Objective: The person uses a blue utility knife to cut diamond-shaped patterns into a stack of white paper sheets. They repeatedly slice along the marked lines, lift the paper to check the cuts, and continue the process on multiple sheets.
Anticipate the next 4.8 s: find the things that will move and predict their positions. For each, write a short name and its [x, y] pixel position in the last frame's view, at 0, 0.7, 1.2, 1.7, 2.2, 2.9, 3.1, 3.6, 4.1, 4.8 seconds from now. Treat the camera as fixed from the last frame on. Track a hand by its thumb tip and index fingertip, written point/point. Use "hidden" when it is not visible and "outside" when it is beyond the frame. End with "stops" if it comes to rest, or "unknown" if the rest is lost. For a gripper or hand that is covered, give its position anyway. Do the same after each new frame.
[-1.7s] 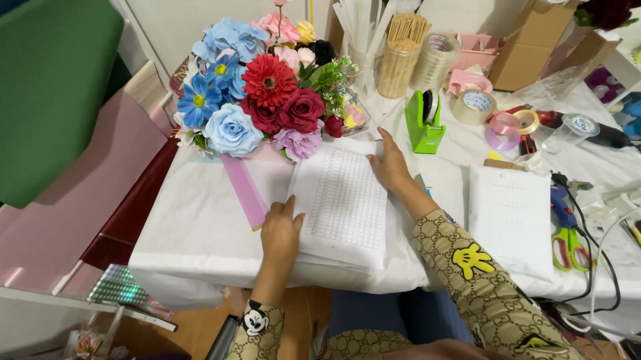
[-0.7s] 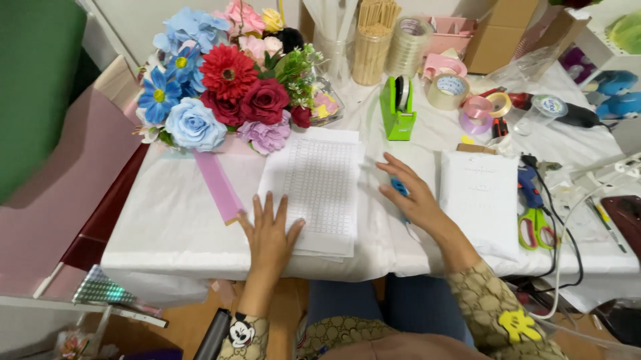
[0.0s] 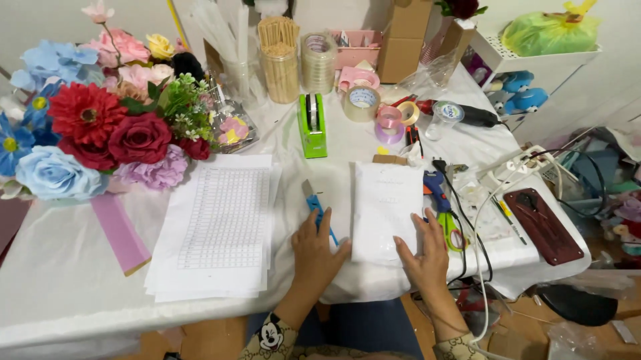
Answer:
blue utility knife: [317, 212] [313, 215] [300, 226] [270, 249] [403, 262] [418, 241] [420, 241] [428, 238] [430, 247] [427, 228]
folded white paper with printed text: [388, 212] [384, 215] [393, 195] [337, 227] [339, 229] [348, 228] [347, 230] [353, 231] [362, 255] [357, 254]
left hand: [348, 241]/[328, 210] [314, 246]/[303, 221] [302, 260]/[284, 236] [277, 294]/[265, 270] [349, 288]/[347, 264] [309, 268]/[297, 244] [319, 272]/[309, 246] [328, 284]/[322, 268] [334, 275]/[316, 247] [337, 281]/[324, 258]
right hand: [398, 240]/[415, 215] [395, 240]/[433, 204] [405, 232]/[451, 187] [351, 270]/[349, 243] [404, 262]/[396, 253] [414, 247]/[411, 240] [417, 246]/[415, 239] [421, 245]/[422, 243] [423, 251]/[423, 245] [423, 235]/[418, 220]

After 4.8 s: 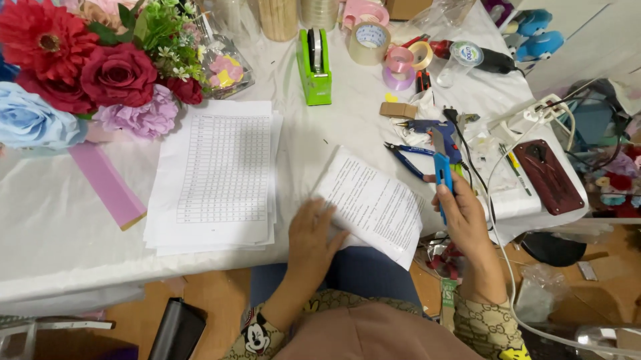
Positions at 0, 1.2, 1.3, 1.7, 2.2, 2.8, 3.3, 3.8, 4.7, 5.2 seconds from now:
blue utility knife: [443, 178] [373, 229] [380, 233] [379, 250] [366, 247] [363, 249] [357, 250] [361, 259] [404, 232] [384, 255]
folded white paper with printed text: [369, 205] [375, 198] [375, 199] [380, 203] [382, 203] [381, 204] [382, 205] [381, 206] [376, 189] [376, 189]
left hand: [348, 231]/[334, 209] [322, 223]/[324, 213] [326, 225]/[326, 215] [328, 219]/[330, 207] [330, 219]/[332, 207] [330, 219]/[331, 206] [332, 220]/[330, 205] [329, 224]/[330, 208] [333, 232]/[331, 226] [337, 231]/[336, 225]
right hand: [440, 185]/[435, 169] [388, 239]/[374, 227] [389, 244]/[375, 229] [392, 255]/[378, 237] [381, 253]/[366, 234] [378, 262]/[365, 243] [370, 266]/[361, 248] [370, 266]/[364, 245] [414, 251]/[405, 224] [390, 274]/[382, 253]

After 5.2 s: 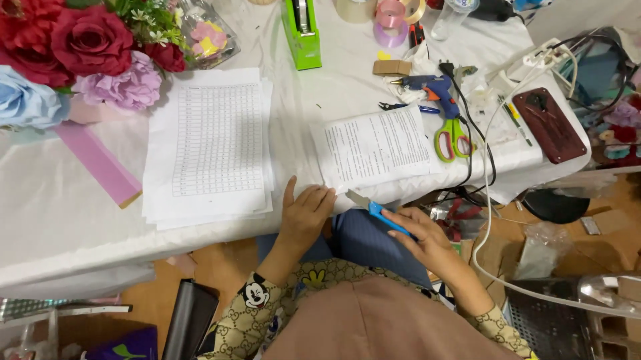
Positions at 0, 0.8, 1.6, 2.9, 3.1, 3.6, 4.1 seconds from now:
blue utility knife: [385, 216] [375, 214] [412, 195] [392, 200] [420, 185] [426, 175] [414, 181]
folded white paper with printed text: [373, 150] [372, 151] [374, 150] [351, 165] [354, 164] [350, 168] [349, 165]
left hand: [336, 195]/[334, 190] [333, 195]/[333, 192] [326, 196]/[326, 175] [359, 218]/[350, 190] [369, 182]/[357, 167] [393, 150]/[377, 123] [391, 151]/[373, 124]
right hand: [392, 234]/[382, 213] [385, 229]/[373, 215] [409, 207]/[422, 180] [384, 212]/[381, 200] [414, 198]/[418, 173] [429, 181]/[429, 160] [420, 179]/[415, 164]

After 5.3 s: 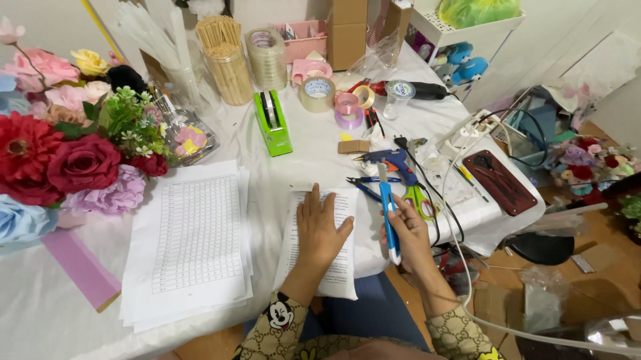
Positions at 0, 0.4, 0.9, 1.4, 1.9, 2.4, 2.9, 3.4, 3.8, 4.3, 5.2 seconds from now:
blue utility knife: [389, 212] [371, 210] [372, 215] [372, 215] [371, 214] [372, 215] [377, 210] [388, 216] [377, 232] [369, 220] [361, 217]
right hand: [390, 213]/[392, 195] [372, 219]/[375, 198] [372, 220]/[374, 198] [372, 220]/[373, 199] [372, 220]/[374, 199] [372, 220]/[374, 198] [375, 216]/[379, 198] [388, 220]/[391, 200] [382, 247]/[373, 228] [382, 239]/[370, 223] [375, 238]/[362, 221]

